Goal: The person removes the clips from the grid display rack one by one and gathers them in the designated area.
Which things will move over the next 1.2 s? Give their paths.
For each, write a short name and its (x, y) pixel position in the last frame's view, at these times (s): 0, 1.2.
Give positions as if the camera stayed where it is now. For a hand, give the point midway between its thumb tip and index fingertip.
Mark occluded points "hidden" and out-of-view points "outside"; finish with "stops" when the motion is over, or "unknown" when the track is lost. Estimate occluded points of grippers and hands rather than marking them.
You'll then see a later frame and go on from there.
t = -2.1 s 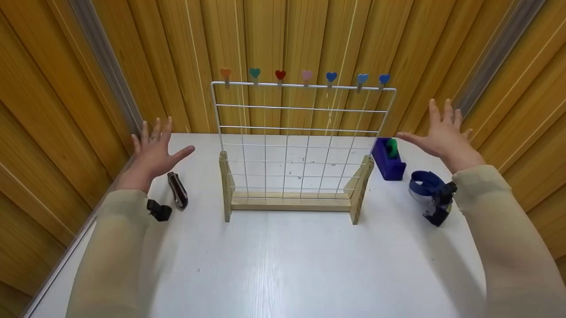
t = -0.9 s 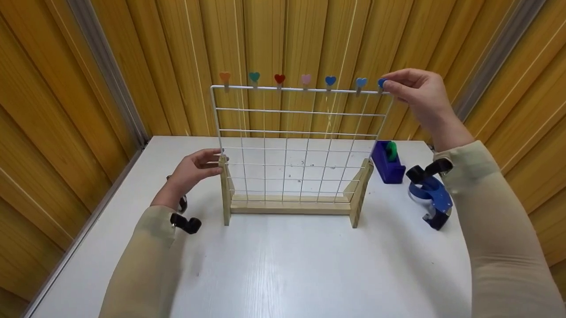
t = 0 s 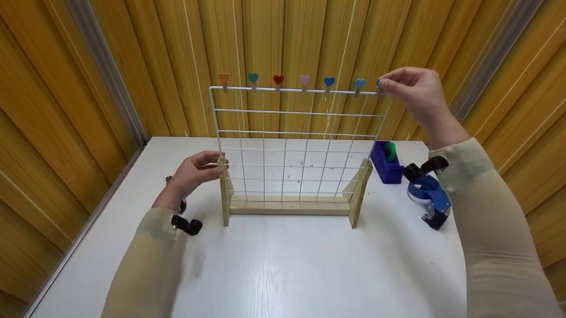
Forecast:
blue heart clip: (380, 86) (357, 133)
right hand: (385, 84) (364, 126)

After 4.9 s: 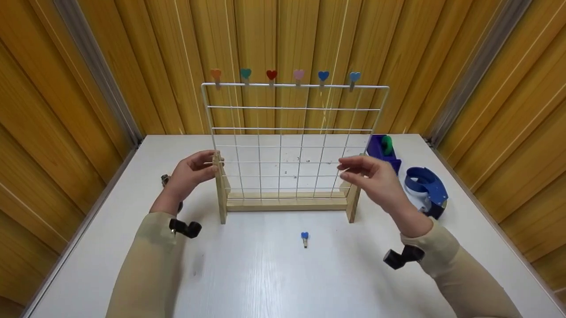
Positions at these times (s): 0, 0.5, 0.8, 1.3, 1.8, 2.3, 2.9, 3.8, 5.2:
light blue heart clip: (355, 79) (355, 79) (355, 79) (354, 80) (357, 77) (364, 76) (351, 112) (326, 197) (318, 237)
right hand: (345, 170) (374, 91) (365, 75) (359, 81) (364, 78) (368, 77) (355, 113) (330, 199) (320, 239)

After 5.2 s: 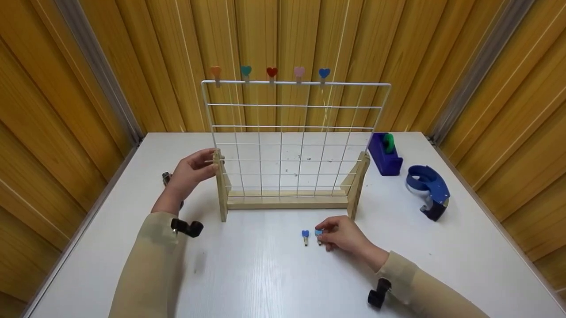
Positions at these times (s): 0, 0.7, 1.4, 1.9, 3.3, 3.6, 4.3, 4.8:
blue heart clip: (324, 75) (324, 75) (324, 75) (324, 75) (329, 73) (331, 74) (334, 112) (338, 153)
right hand: (321, 237) (328, 224) (347, 149) (345, 80) (334, 74) (335, 76) (338, 113) (342, 153)

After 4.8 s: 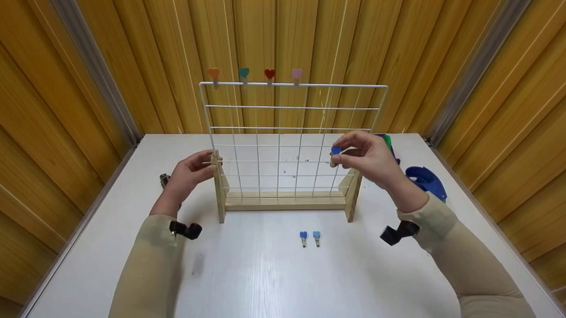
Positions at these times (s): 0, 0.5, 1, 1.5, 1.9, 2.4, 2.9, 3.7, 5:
blue heart clip: (335, 155) (333, 198) (331, 230) (329, 236) stops
right hand: (340, 154) (336, 200) (333, 231) (332, 238) (332, 238) (339, 225) (337, 191) (331, 115) (301, 83)

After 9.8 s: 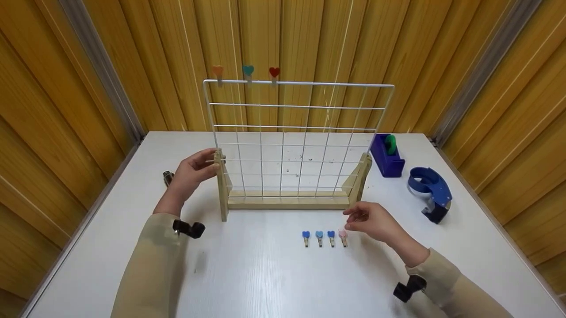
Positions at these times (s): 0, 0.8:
right hand: (350, 223) (332, 153)

